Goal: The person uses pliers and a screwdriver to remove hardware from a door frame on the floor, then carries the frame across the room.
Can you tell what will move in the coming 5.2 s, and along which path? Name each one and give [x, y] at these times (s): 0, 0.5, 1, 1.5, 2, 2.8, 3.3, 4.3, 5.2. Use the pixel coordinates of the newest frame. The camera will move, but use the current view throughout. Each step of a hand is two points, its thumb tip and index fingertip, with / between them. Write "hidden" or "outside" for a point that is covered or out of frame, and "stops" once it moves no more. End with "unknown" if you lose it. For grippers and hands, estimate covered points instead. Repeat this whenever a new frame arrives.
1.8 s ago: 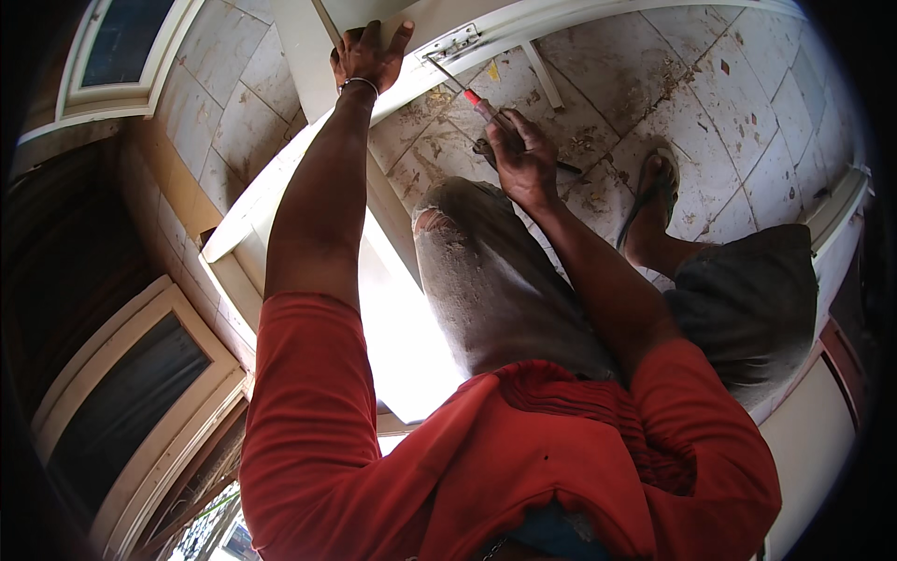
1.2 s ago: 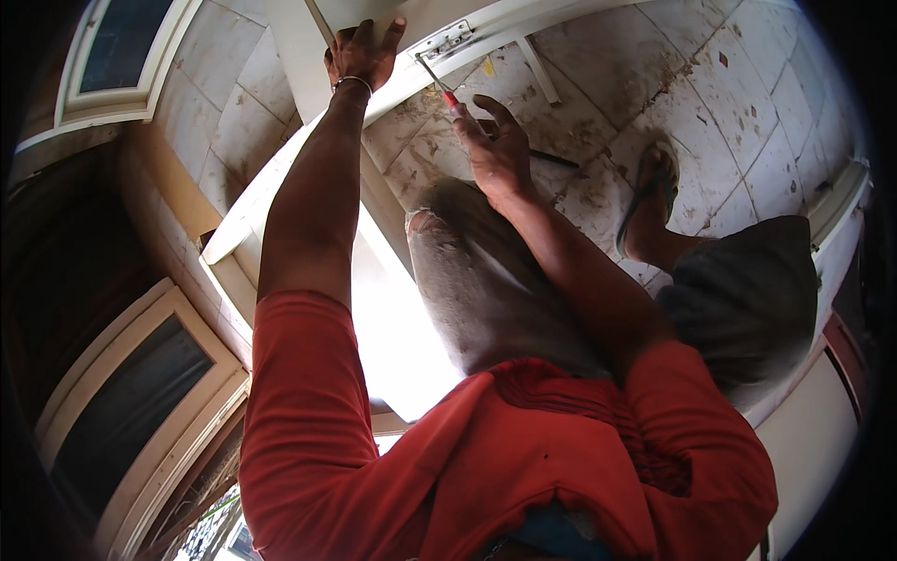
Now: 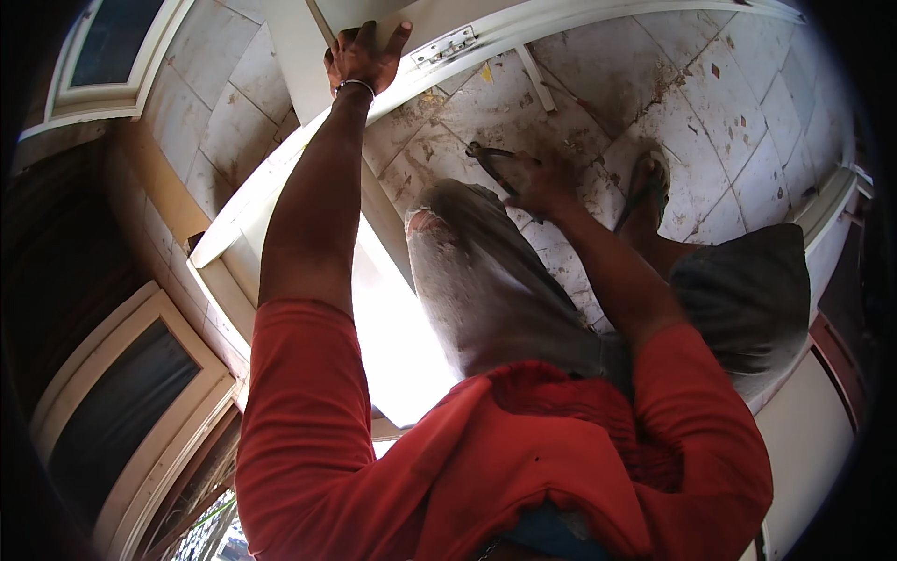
red-handled screwdriver: [529, 88] [588, 81] stops
dark metal pincer pliers: [500, 171] [490, 130] [459, 110] [434, 111] [436, 109] [458, 115] [521, 160] [553, 159] [553, 159]
left hand: [406, 28]/[374, 24] [406, 29]/[370, 20] [406, 28]/[373, 20] [399, 24]/[377, 21] [387, 19]/[380, 26] [403, 31]/[374, 24] [413, 49]/[374, 26] [677, 305]/[639, 300] [180, 216]/[197, 232]
right hand: [520, 178]/[523, 148] [493, 160]/[488, 140] [486, 119]/[460, 109] [436, 140]/[434, 118] [425, 147]/[436, 161] [466, 156]/[471, 141] [532, 188]/[531, 168] [780, 279]/[774, 290] [751, 285]/[739, 306]

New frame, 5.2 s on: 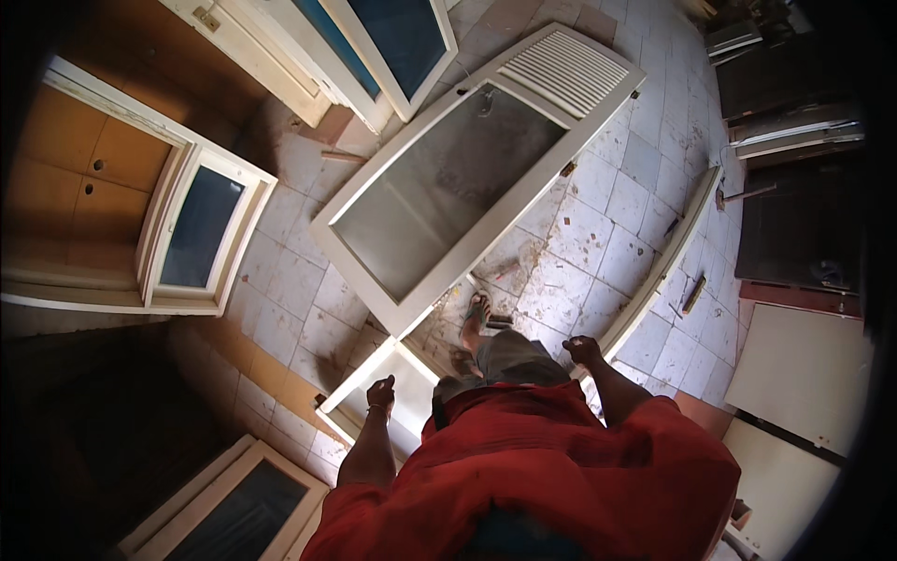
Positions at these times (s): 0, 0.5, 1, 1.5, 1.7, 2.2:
white door with frosted glass and louvres: [469, 171] [469, 171] [469, 171] [481, 199] [467, 205] [481, 186]
left hand: [391, 374]/[393, 379] [339, 286]/[344, 283] [372, 276]/[373, 274] [377, 301]/[373, 308] [374, 285]/[370, 294] [356, 283]/[370, 294]
right hand: [561, 343]/[568, 349] [498, 287]/[503, 289] [444, 357]/[461, 341] [421, 387]/[456, 399] [425, 391]/[459, 401] [437, 360]/[457, 365]

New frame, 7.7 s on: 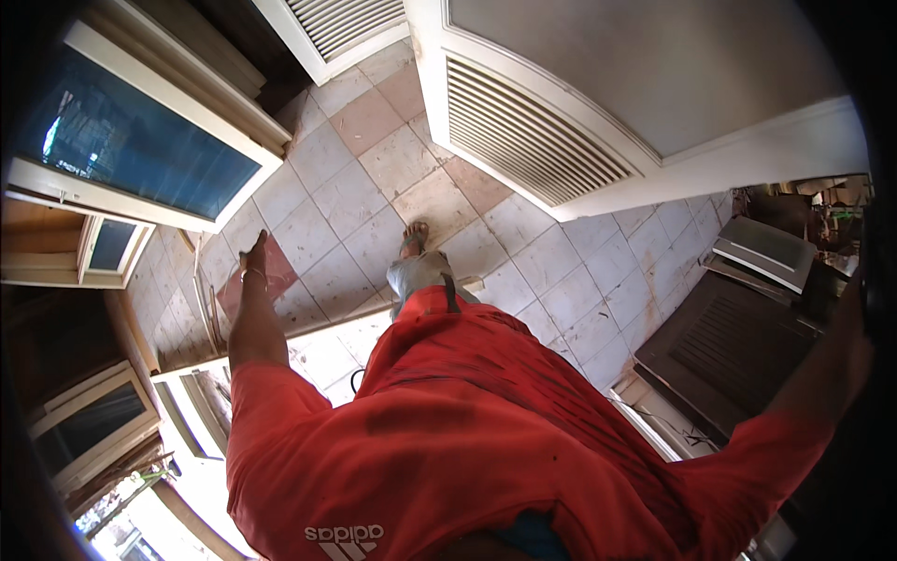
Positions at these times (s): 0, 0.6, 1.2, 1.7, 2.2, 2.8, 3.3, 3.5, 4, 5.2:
left hand: [259, 231]/[246, 249] [386, 101]/[377, 104] outside outside outside [185, 10]/[188, 21] [203, 13]/[215, 19] [233, 7]/[249, 13] outside outside

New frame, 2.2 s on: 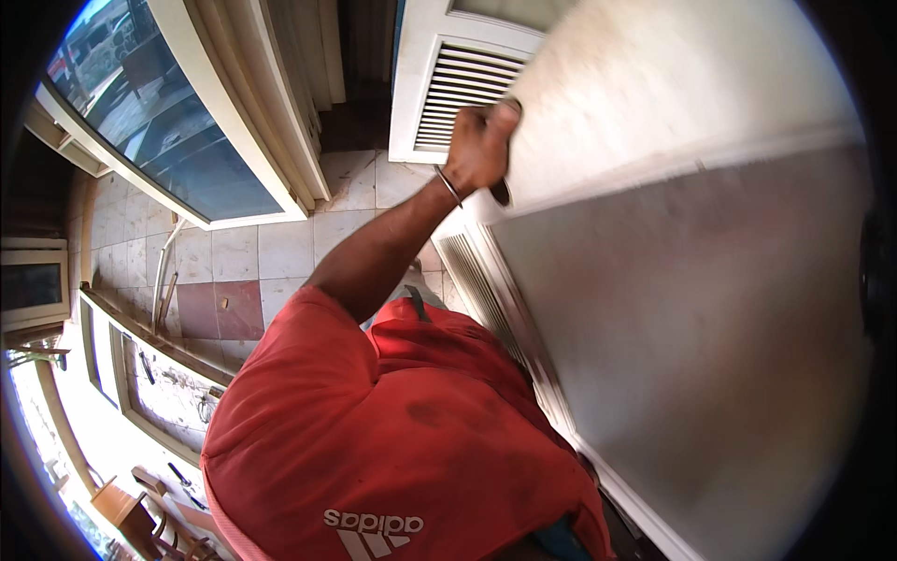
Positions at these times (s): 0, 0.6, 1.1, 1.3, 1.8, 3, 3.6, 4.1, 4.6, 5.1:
white door with frosted glass and louvres: [673, 295] [608, 80] [573, 36] [564, 33] outside outside outside stops
left hand: [516, 104]/[509, 136] [295, 28]/[295, 29] [321, 53]/[334, 63] [369, 79]/[384, 91] [424, 3]/[430, 38] [514, 38]/[498, 44] [451, 308]/[449, 316] [417, 418]/[426, 413] [452, 450]/[457, 445] [404, 495]/[409, 486]
right hand: [622, 458]/[623, 446] [679, 274]/[675, 264] [654, 178]/[645, 172] [628, 149]/[618, 146] [662, 99]/[648, 97] [747, 76]/[724, 75] [650, 115]/[642, 128] [404, 157]/[412, 161] [365, 269]/[373, 254] [245, 344]/[247, 333]

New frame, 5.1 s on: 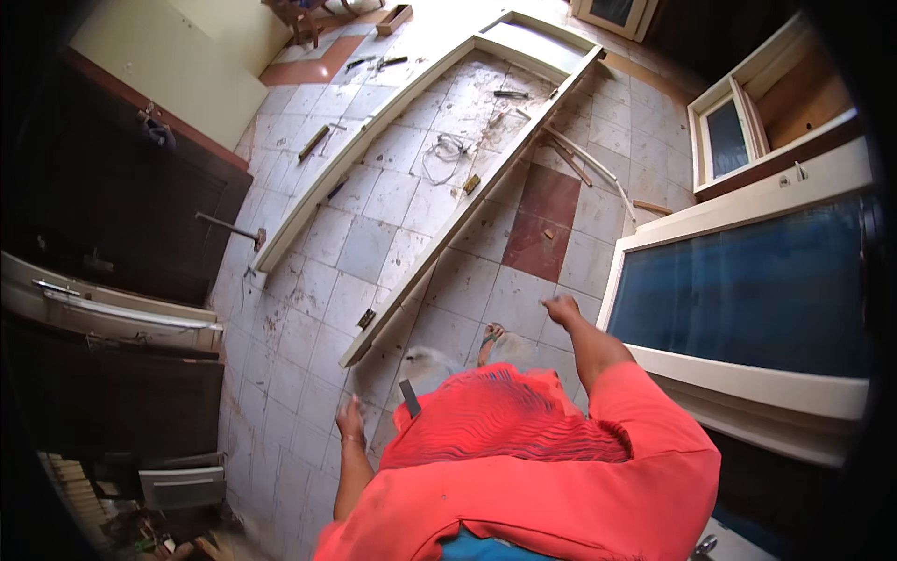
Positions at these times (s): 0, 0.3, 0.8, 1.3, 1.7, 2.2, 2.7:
left hand: [353, 395]/[358, 398] [365, 336]/[366, 336] [357, 314]/[362, 320] [328, 217]/[331, 226] [321, 153]/[323, 162] [368, 63]/[366, 71] [413, 33]/[410, 37]
right hand: [542, 305]/[548, 305] [491, 208]/[501, 212] [559, 242]/[569, 252] [475, 157]/[486, 165] [435, 99]/[444, 109] [488, 114]/[488, 124] [488, 83]/[489, 90]

